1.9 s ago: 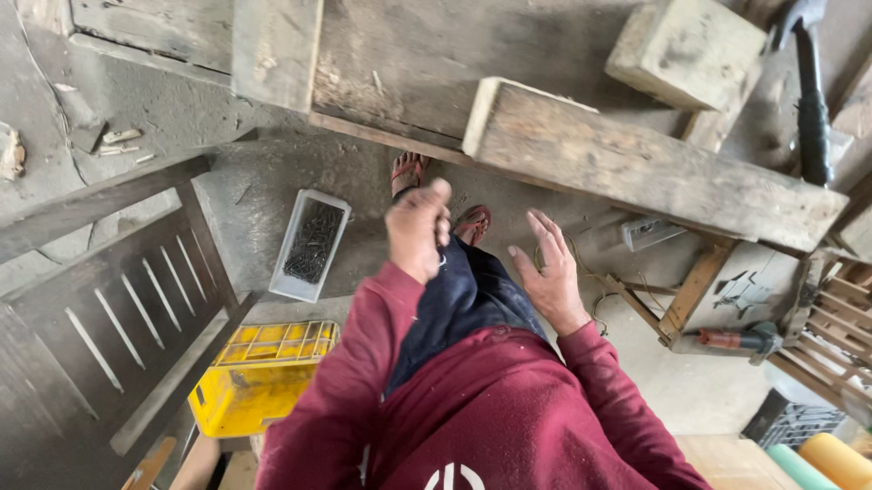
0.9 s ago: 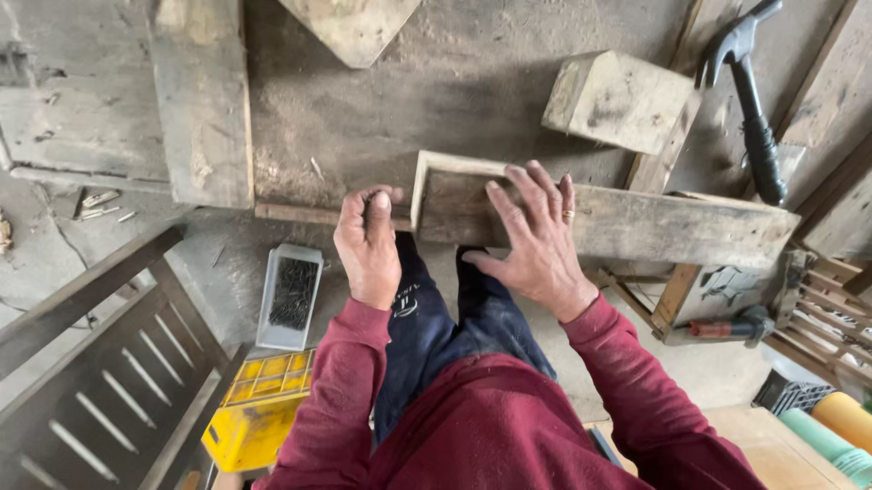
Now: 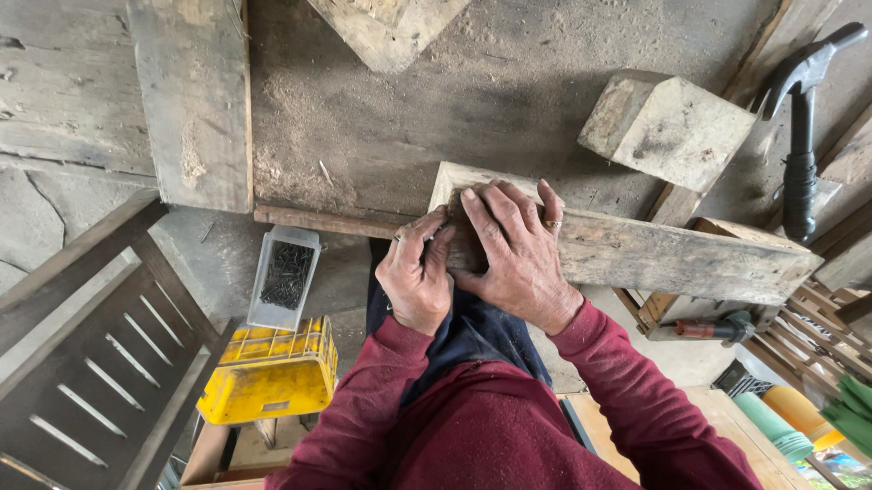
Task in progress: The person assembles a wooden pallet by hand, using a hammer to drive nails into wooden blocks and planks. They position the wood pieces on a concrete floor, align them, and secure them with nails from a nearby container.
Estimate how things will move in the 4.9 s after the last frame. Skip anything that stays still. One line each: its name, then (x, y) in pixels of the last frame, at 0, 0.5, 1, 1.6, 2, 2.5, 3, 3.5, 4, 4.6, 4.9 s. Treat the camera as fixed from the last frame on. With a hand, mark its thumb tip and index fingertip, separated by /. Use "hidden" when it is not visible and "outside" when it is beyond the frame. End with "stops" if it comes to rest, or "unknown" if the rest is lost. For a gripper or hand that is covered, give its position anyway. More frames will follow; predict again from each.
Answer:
claw hammer with black handle: (801, 122) (801, 122) (801, 122) (769, 130) (808, 136) (574, 320) (566, 332) (594, 364) (549, 329) (549, 299) (564, 304)
handful of nails: (425, 242) (325, 279) (339, 313) (445, 241) (460, 240) (466, 230) (450, 226) (419, 195) (419, 181) (410, 176) (403, 170)
long weathered wooden plank: (629, 253) (597, 265) stops
left hand: (445, 230)/(438, 216) (299, 258)/(306, 251) (315, 295)/(328, 294) (475, 231)/(466, 223) (495, 229)/(484, 220) (499, 229)/(492, 219) (490, 230)/(487, 221) (446, 176)/(446, 158) (434, 167)/(422, 159) (419, 153)/(413, 139) (413, 159)/(403, 135)
right hand: (450, 268)/(466, 193) (484, 282)/(501, 229) (485, 294)/(493, 255) (739, 194)/(792, 163) (794, 198)/(801, 195) (572, 366)/(565, 364) (554, 376)/(541, 369) (576, 415)/(556, 390) (545, 360)/(545, 363) (541, 336)/(534, 344) (538, 339)/(532, 333)

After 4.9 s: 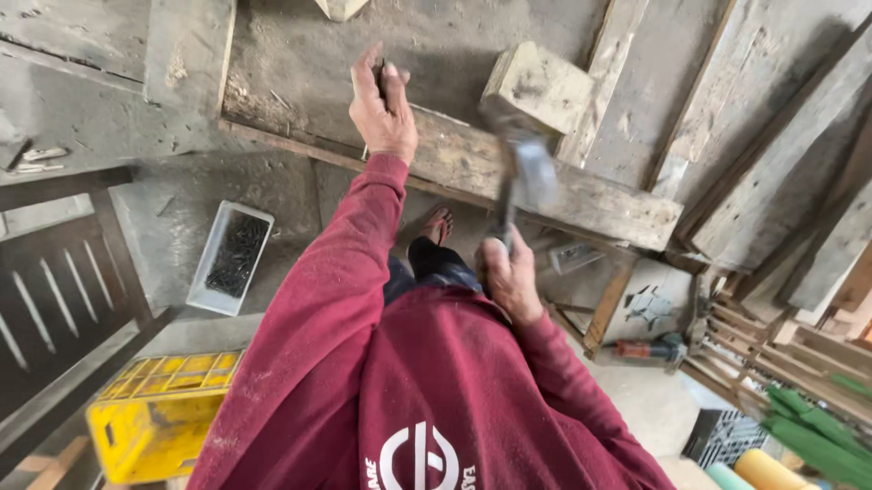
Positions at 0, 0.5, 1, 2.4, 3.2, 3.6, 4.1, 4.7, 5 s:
claw hammer with black handle: (508, 197) (474, 198) (469, 199) (540, 271) (506, 192) (454, 214) (435, 209) (570, 238) (677, 246)
handful of nails: (379, 76) (366, 93) (377, 148) (356, 86) (359, 81) (359, 94) (349, 85) (390, 98) hidden
long weathered wooden plank: (525, 177) (525, 177) (525, 177) (525, 177) (525, 177) (525, 177) (525, 177) (525, 177) (560, 205)
left hand: (387, 65)/(380, 47) (364, 65)/(361, 74) (379, 117)/(389, 124) (365, 75)/(375, 88) (361, 67)/(364, 74) (365, 73)/(365, 77) (354, 76)/(357, 75) (422, 77)/(402, 102) (631, 208)/(624, 200)
right hand: (491, 235)/(486, 240) (461, 245)/(457, 246) (456, 244)/(451, 245) (483, 293)/(472, 283) (487, 244)/(479, 258) (448, 242)/(446, 254) (433, 250)/(430, 259) (584, 288)/(599, 289) (671, 291)/(696, 289)

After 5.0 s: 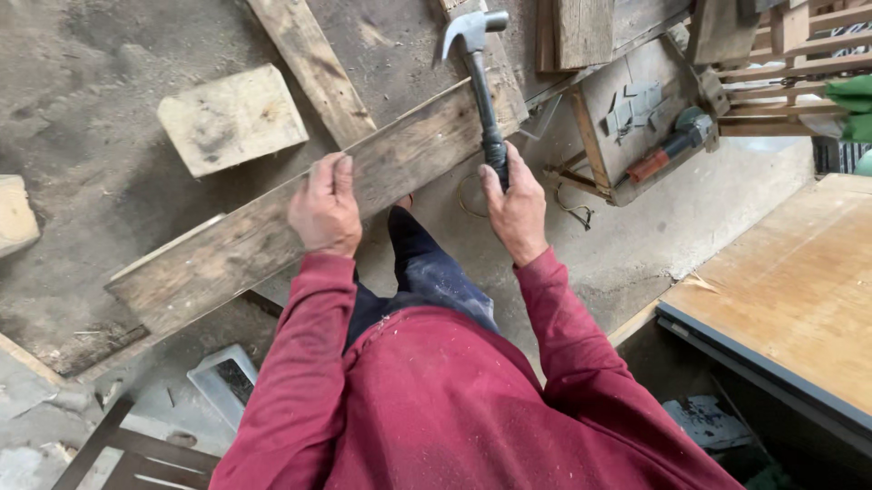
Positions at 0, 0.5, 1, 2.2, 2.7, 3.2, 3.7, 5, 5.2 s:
claw hammer with black handle: (484, 98) (499, 104) (469, 131) stops
pale wooden block: (232, 120) (232, 120) (216, 141) (241, 166) (246, 170) (252, 174) (254, 175) (269, 161) (271, 160)
long weathered wooden plank: (334, 193) (332, 191) (299, 214) (288, 209) (278, 205) (275, 212) stops
left hand: (346, 162)/(339, 160) (361, 147)/(354, 142) (183, 162)/(147, 160) (273, 276)/(179, 216) (249, 263)/(164, 202) (282, 281)/(260, 288) (281, 262)/(279, 274) (271, 265)/(188, 233) (284, 273)/(207, 203)
right hand: (483, 171)/(505, 142) (500, 165)/(521, 117) (434, 150)/(440, 106) (328, 233)/(336, 229) (331, 249)/(338, 207) (317, 231)/(330, 207) (347, 223)/(350, 211) (326, 232)/(331, 174) (321, 231)/(314, 190)

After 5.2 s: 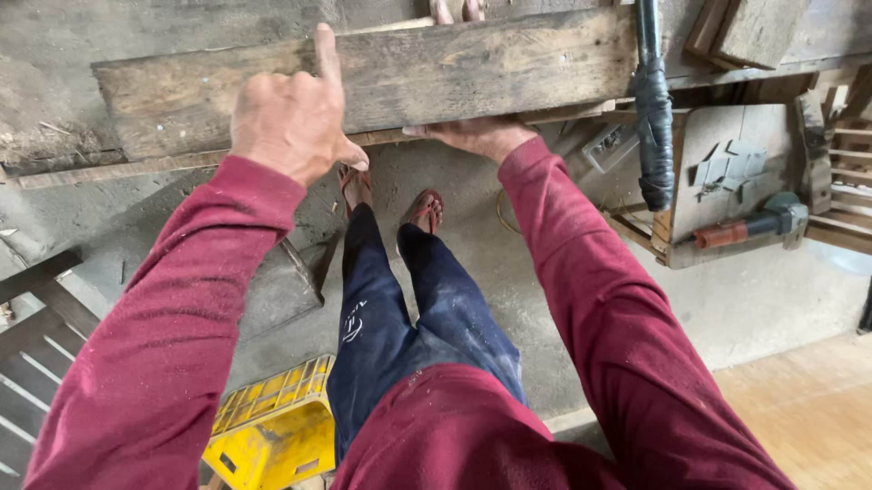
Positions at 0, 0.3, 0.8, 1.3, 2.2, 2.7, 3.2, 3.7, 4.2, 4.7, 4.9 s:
handful of nails: hidden hidden hidden hidden (215, 28) (254, 39) hidden hidden hidden (367, 63) (278, 38)
left hand: (365, 161)/(316, 27) (366, 136)/(312, 16) (354, 137)/(314, 19) (354, 148)/(308, 23) (239, 20)/(230, 5) (326, 134)/(286, 12) (328, 152)/(300, 22) (420, 139)/(391, 8) (417, 136)/(394, 15) (416, 93)/(390, 9) outside
right hand: (414, 138)/(422, 90) (438, 138)/(432, 74) (461, 135)/(424, 127) (439, 139)/(430, 107) (382, 208)/(398, 157) (351, 156)/(430, 132) (398, 149)/(453, 103) (414, 123)/(427, 80) (429, 133)/(424, 98) (398, 152)/(443, 102) (390, 144)/(442, 102)

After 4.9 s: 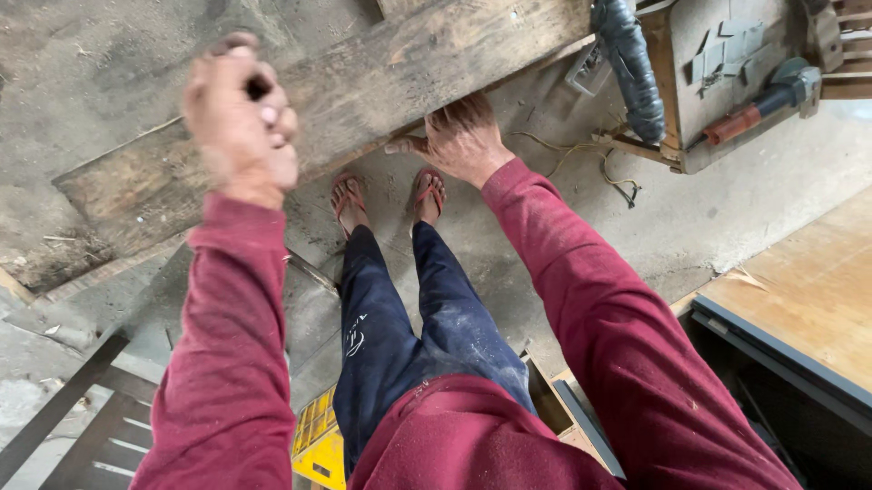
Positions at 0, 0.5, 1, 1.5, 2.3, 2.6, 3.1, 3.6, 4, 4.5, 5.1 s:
claw hammer with black handle: (624, 54) (624, 54) (624, 54) (624, 54) (624, 54) (624, 54) (624, 54) (624, 54) (625, 13) (529, 152) (482, 161)
handful of nails: (256, 88) (161, 92) (164, 90) (160, 83) (190, 75) (183, 56) (315, 32) (314, 48) (307, 54) (362, 70) (368, 75)
long weathered wooden plank: (341, 102) (344, 86) (324, 97) (321, 99) (332, 89) (329, 92) (349, 85) (359, 95) (348, 95) stops
left hand: (239, 53)/(245, 44) (167, 58)/(187, 61) (174, 61)/(191, 67) (161, 63)/(174, 55) (202, 59)/(179, 12) (200, 45)/(205, 36) (332, 11)/(325, 8) (335, 23)/(338, 35) (295, 2)/(303, 15) (404, 71)/(396, 54) (407, 81)/(405, 69)
right hand: (390, 150)/(426, 91) (351, 245)/(361, 185) (279, 225)/(275, 183) (276, 193)/(278, 178) (275, 221)/(266, 183) (400, 153)/(425, 107) (392, 137)/(411, 75) (428, 162)/(438, 131) (618, 30)/outside (513, 228)/(517, 204) (485, 234)/(498, 207)

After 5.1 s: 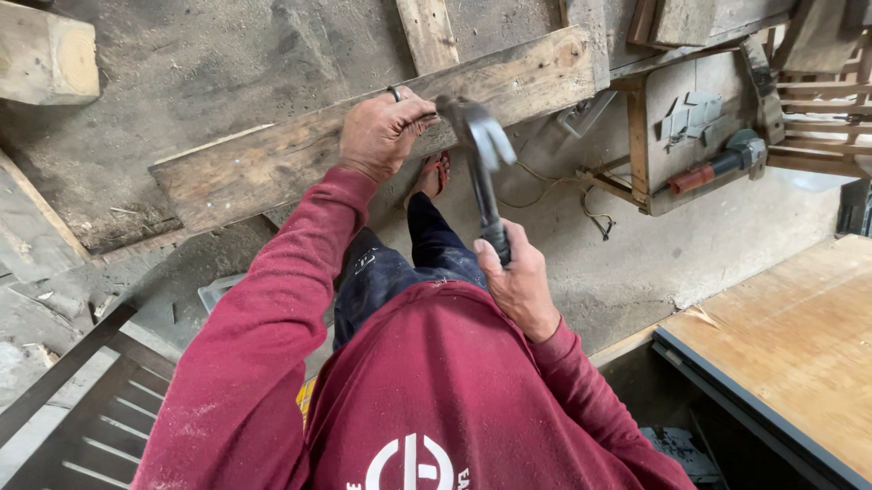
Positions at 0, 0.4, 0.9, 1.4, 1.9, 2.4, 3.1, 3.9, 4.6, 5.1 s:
claw hammer with black handle: (484, 188) (499, 180) (630, 144) (522, 124) (492, 151) (460, 167) (416, 189) (422, 197) (505, 210) (629, 286)
handful of nails: (406, 112) (408, 104) (355, 68) (331, 59) (350, 60) (324, 114) (330, 162) (323, 134) (289, 96) (272, 85)
left hand: (435, 120)/(435, 111) (418, 103)/(427, 87) (362, 59)/(360, 49) (351, 49)/(357, 56) (363, 58)/(365, 62) (305, 80)/(313, 73) (305, 129)/(324, 136) (351, 138)/(347, 126) (298, 73)/(303, 60) (272, 69)/(281, 70)
right hand: (481, 244)/(493, 225) (490, 238)/(494, 230) (563, 223)/(559, 203) (509, 201)/(504, 210) (486, 215)/(489, 225) (455, 213)/(459, 224) (421, 240)/(432, 251) (419, 243)/(429, 250) (457, 284)/(450, 272) (632, 334)/(536, 273)

